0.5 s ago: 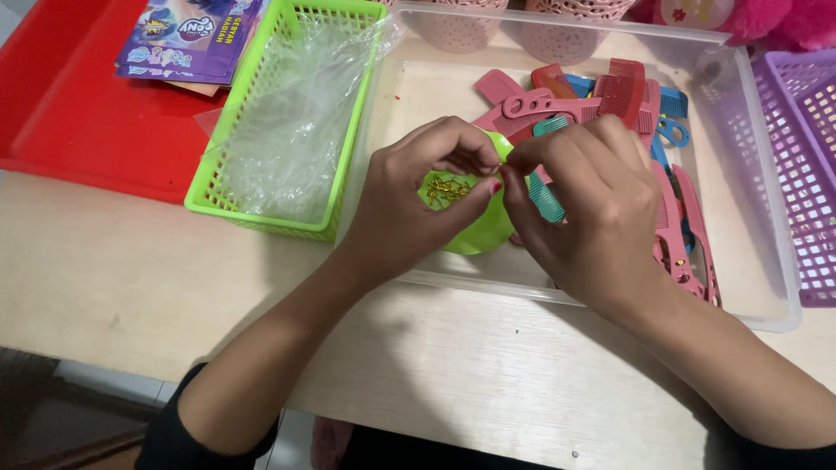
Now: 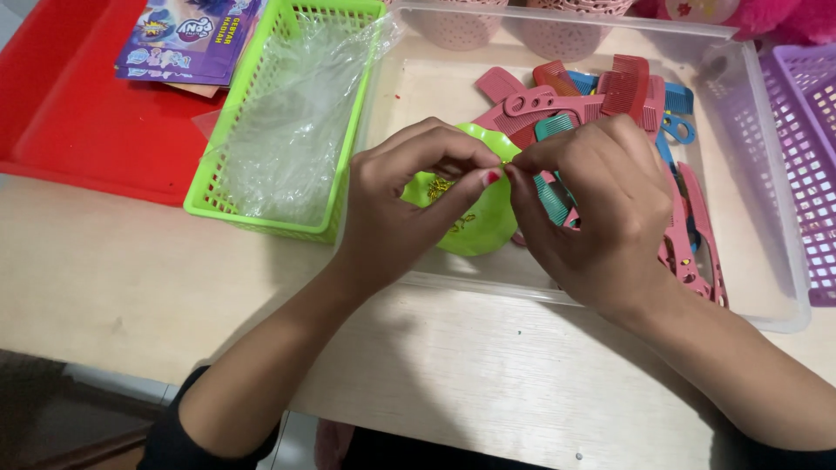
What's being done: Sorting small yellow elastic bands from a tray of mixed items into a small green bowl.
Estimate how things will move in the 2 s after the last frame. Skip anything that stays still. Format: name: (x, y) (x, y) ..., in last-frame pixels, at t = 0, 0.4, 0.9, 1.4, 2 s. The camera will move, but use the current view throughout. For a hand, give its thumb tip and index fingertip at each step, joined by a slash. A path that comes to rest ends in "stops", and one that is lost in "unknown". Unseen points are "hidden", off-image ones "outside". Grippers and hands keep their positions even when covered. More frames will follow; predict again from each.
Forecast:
small yellow elastic band: (504, 166) (504, 176) (503, 178) (485, 164) (468, 180)
left hand: (491, 168)/(490, 167) (491, 175)/(488, 179) (491, 169)/(486, 177) (471, 165)/(466, 173) (464, 179)/(462, 176)
right hand: (519, 157)/(526, 170) (515, 175)/(520, 182) (519, 173)/(517, 184) (555, 125)/(558, 117) (531, 133)/(530, 144)

